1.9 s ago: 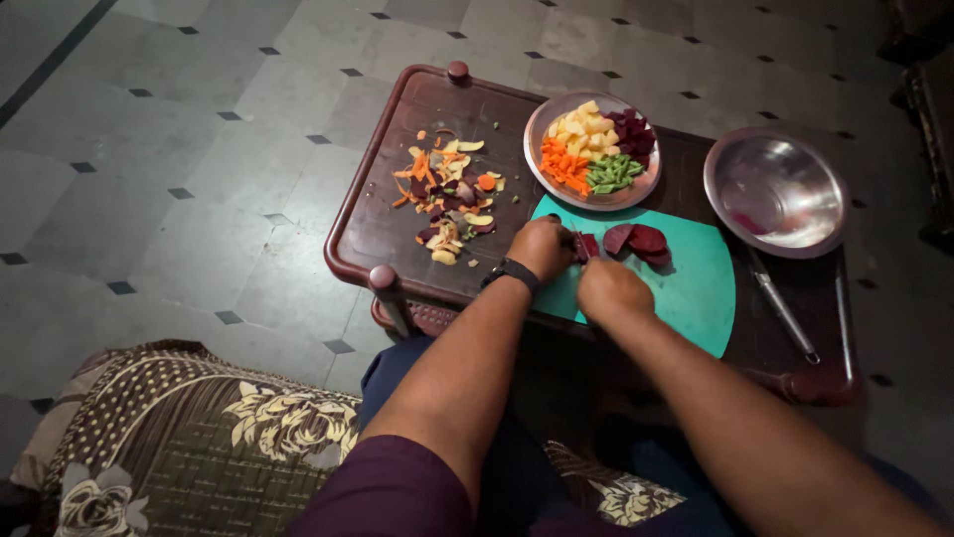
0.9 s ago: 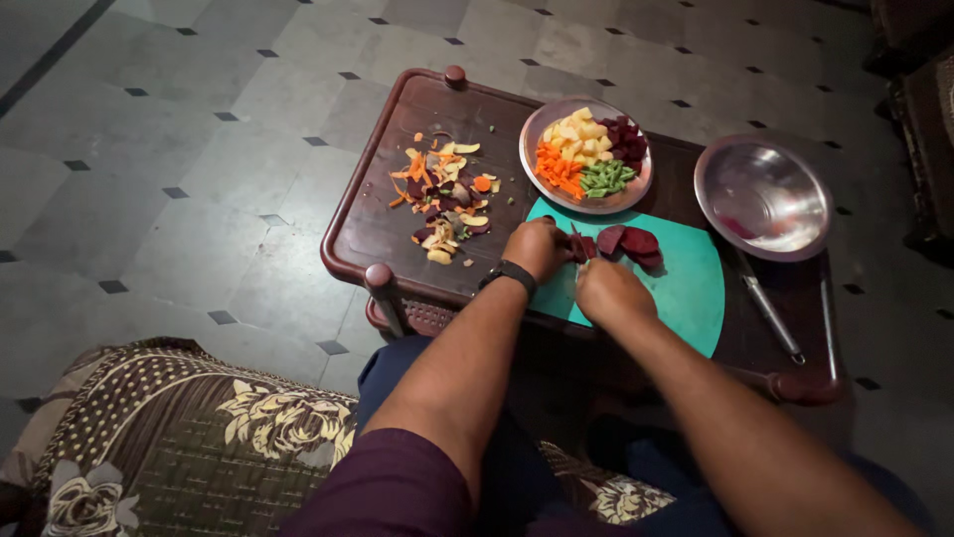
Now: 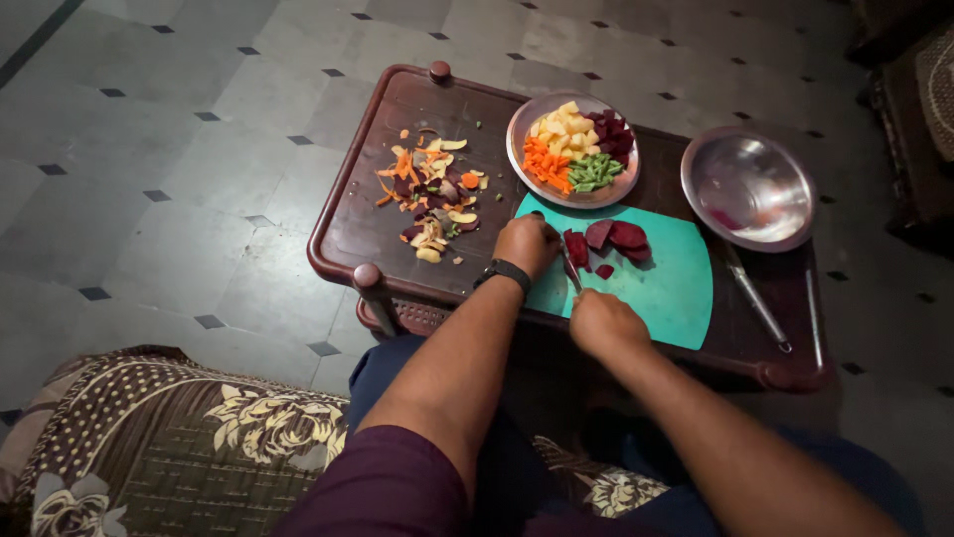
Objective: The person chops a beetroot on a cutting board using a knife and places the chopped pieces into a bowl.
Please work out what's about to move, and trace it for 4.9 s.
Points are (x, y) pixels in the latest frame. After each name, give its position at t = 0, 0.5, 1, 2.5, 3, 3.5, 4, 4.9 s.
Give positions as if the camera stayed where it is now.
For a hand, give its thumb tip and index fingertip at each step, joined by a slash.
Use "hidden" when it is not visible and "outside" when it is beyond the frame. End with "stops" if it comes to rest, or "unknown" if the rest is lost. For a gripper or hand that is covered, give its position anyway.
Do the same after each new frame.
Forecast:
small knife with green handle: (572, 274) (598, 298) (596, 296) (695, 208) stops
bunch of beetroot strips: (574, 248) (575, 252) (575, 248) (582, 257) (586, 253) (574, 259) (591, 238) (607, 244)
left hand: (559, 244)/(556, 238) (570, 280)/(574, 251) (575, 275)/(582, 260) (581, 253)/(581, 228) (585, 264)/(576, 249) (565, 252)/(569, 245) (575, 241)/(595, 229) (562, 271)/(562, 250)
right hand: (576, 300)/(586, 309) (581, 306)/(588, 311) (592, 311)/(601, 314) (595, 284)/(599, 269) (594, 269)/(601, 258) (615, 251)/(609, 240) (625, 245)/(611, 230) (613, 247)/(616, 235)

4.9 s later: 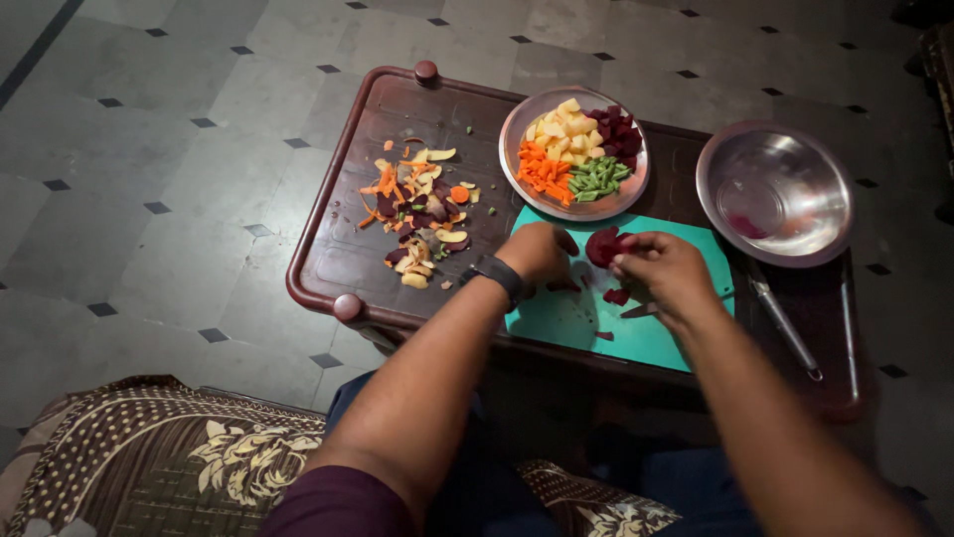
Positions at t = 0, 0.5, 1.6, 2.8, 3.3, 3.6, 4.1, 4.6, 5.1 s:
bunch of beetroot strips: (614, 254) (608, 250) (549, 196) (598, 207) (603, 234) (645, 228) (776, 179) (741, 187) (741, 187)
small bunch of beetroot pieces: hidden hidden hidden hidden hidden hidden (578, 228) (574, 242) (568, 261)
left hand: (566, 283)/(566, 258) (580, 239)/(576, 244) (501, 168)/(562, 156) (583, 191)/(591, 181) (593, 199)/(602, 197) (656, 234)/(647, 228) (573, 230)/(583, 226) (564, 252)/(575, 246) (570, 265)/(563, 259)
right hand: (620, 259)/(624, 244) (629, 248)/(626, 239) (564, 301)/(563, 285) (630, 212)/(618, 211) (629, 220)/(606, 219) (634, 231)/(613, 232) (804, 151)/(779, 159) (778, 160)/(776, 161) (634, 263)/(606, 239)

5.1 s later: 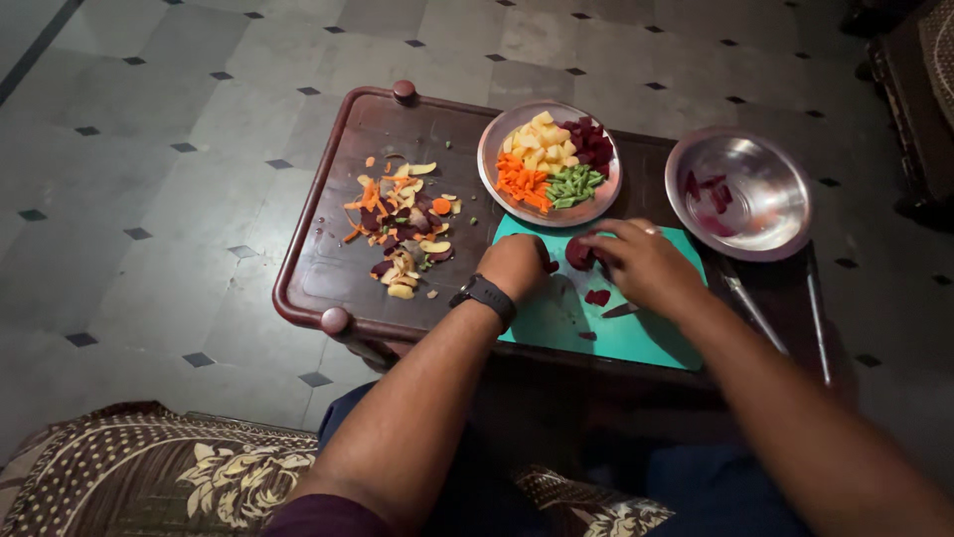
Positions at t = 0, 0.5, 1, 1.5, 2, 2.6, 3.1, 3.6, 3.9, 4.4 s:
small knife with green handle: (628, 309) (628, 309) (628, 309) (664, 312) (586, 314) (550, 304) (606, 325) (648, 313) (641, 313) (630, 313)
small bunch of beetroot pieces: (550, 267) (549, 269) (549, 271) (548, 273) (550, 274) (547, 275) (556, 282) (563, 279) (601, 258) (597, 119)
left hand: (552, 271)/(545, 265) (568, 247)/(572, 234) (566, 271)/(569, 241) (552, 269)/(544, 256) (534, 278)/(532, 270) (539, 273)/(526, 263) (555, 279)/(540, 267) (561, 278)/(562, 273) (598, 273)/(587, 261) (567, 234)/(563, 208)
right hand: (613, 266)/(585, 244) (598, 245)/(592, 231) (610, 255)/(612, 252) (681, 313)/(678, 295) (586, 323)/(591, 315) (565, 322)/(571, 312) (624, 356)/(628, 335) (648, 308)/(665, 291) (615, 248)/(593, 243) (602, 102)/(596, 95)

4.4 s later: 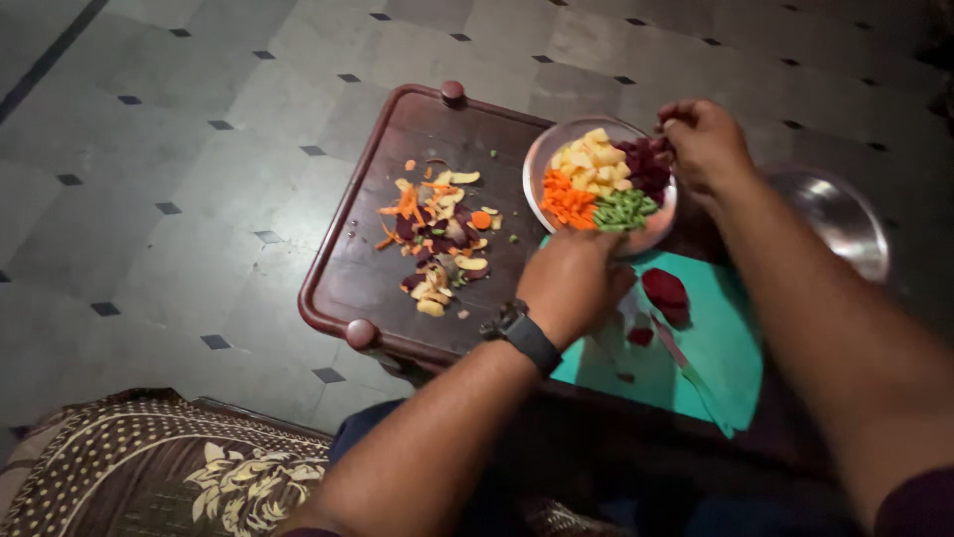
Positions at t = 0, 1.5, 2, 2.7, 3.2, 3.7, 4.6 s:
small knife with green handle: (689, 370) (729, 359) (665, 349) (646, 341) (615, 322) (633, 393) (612, 348)
thick beetroot slice: hidden (612, 273) (589, 318) (600, 304) (596, 303) (603, 302) (602, 296)
left hand: (624, 273)/(622, 243) (608, 270)/(609, 266) (593, 330)/(603, 296) (601, 324)/(589, 293) (605, 309)/(597, 299) (603, 318)/(597, 293) (592, 306)/(593, 291)
right hand: (667, 122)/(661, 115) (719, 380)/(724, 361) (653, 360)/(644, 334) (632, 328)/(637, 336) (614, 325)/(620, 329) (630, 396)/(633, 398) (614, 355)/(611, 354)

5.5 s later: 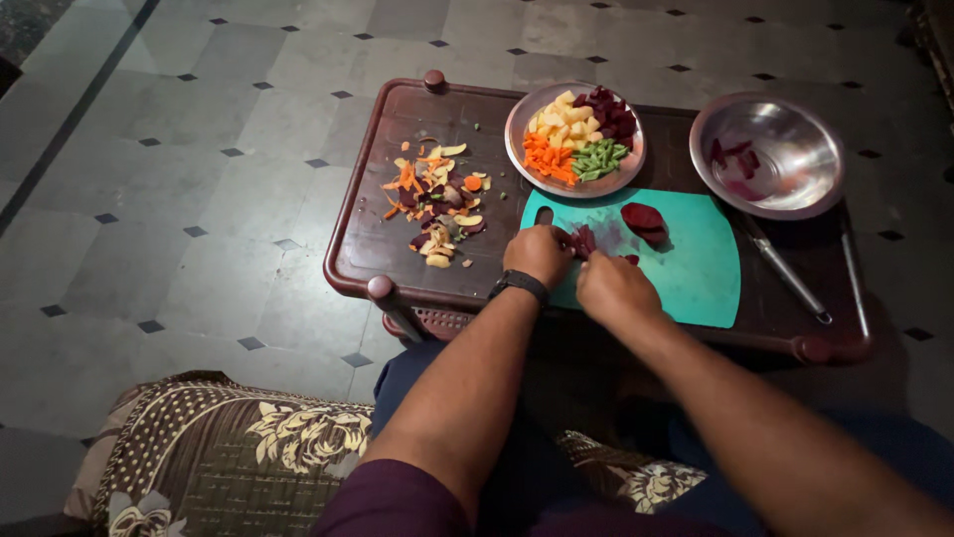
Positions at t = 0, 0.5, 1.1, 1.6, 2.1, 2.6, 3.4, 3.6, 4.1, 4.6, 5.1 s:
small knife with green handle: (583, 255) (583, 260) (583, 278) (589, 280) (612, 304) (632, 289) (630, 258) (600, 260) (669, 243) (770, 145) (724, 222)
left hand: (571, 250)/(570, 242) (572, 251)/(566, 243) (573, 256)/(571, 248) (579, 268)/(581, 249) (580, 255)/(577, 245) (567, 260)/(576, 252) (576, 262)/(581, 258) (560, 259)/(561, 236) (594, 254)/(587, 246) (577, 242)/(582, 233) (589, 242)/(578, 233)
right hand: (585, 266)/(596, 276) (594, 289)/(592, 287) (599, 309)/(599, 304) (603, 310)/(604, 304) (626, 336)/(641, 333) (661, 302)/(636, 280) (618, 268)/(623, 254) (595, 277)/(612, 277) (633, 260)/(634, 254) (748, 156)/(756, 152) (700, 230)/(703, 228)

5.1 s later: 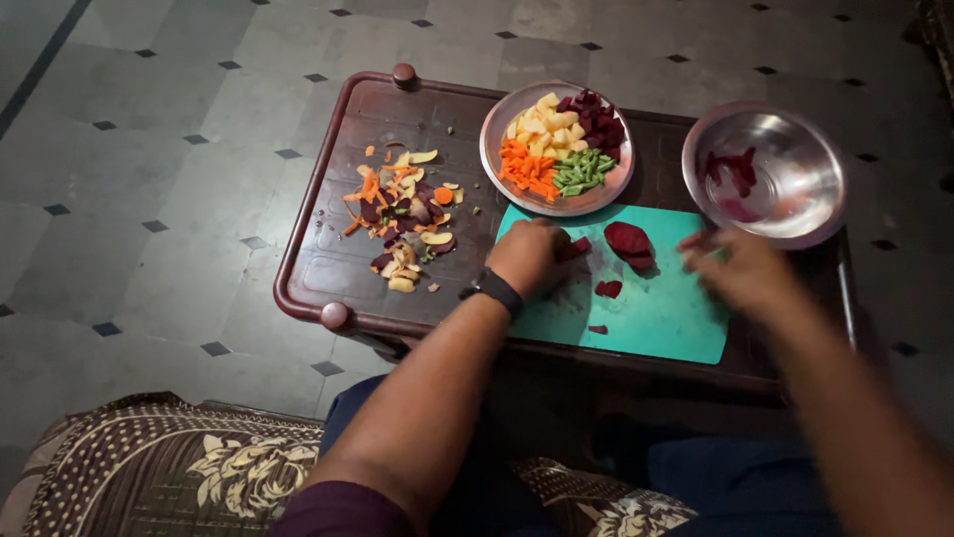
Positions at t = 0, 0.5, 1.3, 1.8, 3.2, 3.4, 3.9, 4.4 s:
small knife with green handle: (714, 248) (597, 240) (588, 271) (580, 267) (606, 291) (644, 288) (696, 310) (696, 310)
thick beetroot slice: (575, 249) (573, 250) (574, 251) (575, 252) (576, 250) (577, 252) (559, 223) (587, 225)
left hand: (570, 264)/(560, 252) (557, 261)/(557, 252) (559, 268)/(551, 260) (557, 258)/(552, 257) (567, 259)/(560, 251) (574, 255)/(566, 253) (567, 225)/(556, 217) (584, 222)/(584, 211)
right hand: (688, 254)/(692, 251) (584, 259)/(585, 243) (591, 289)/(603, 299) (585, 290)/(594, 295) (619, 313)/(626, 317) (653, 301)/(657, 295) (590, 257)/(577, 251) (592, 210)/(575, 209)

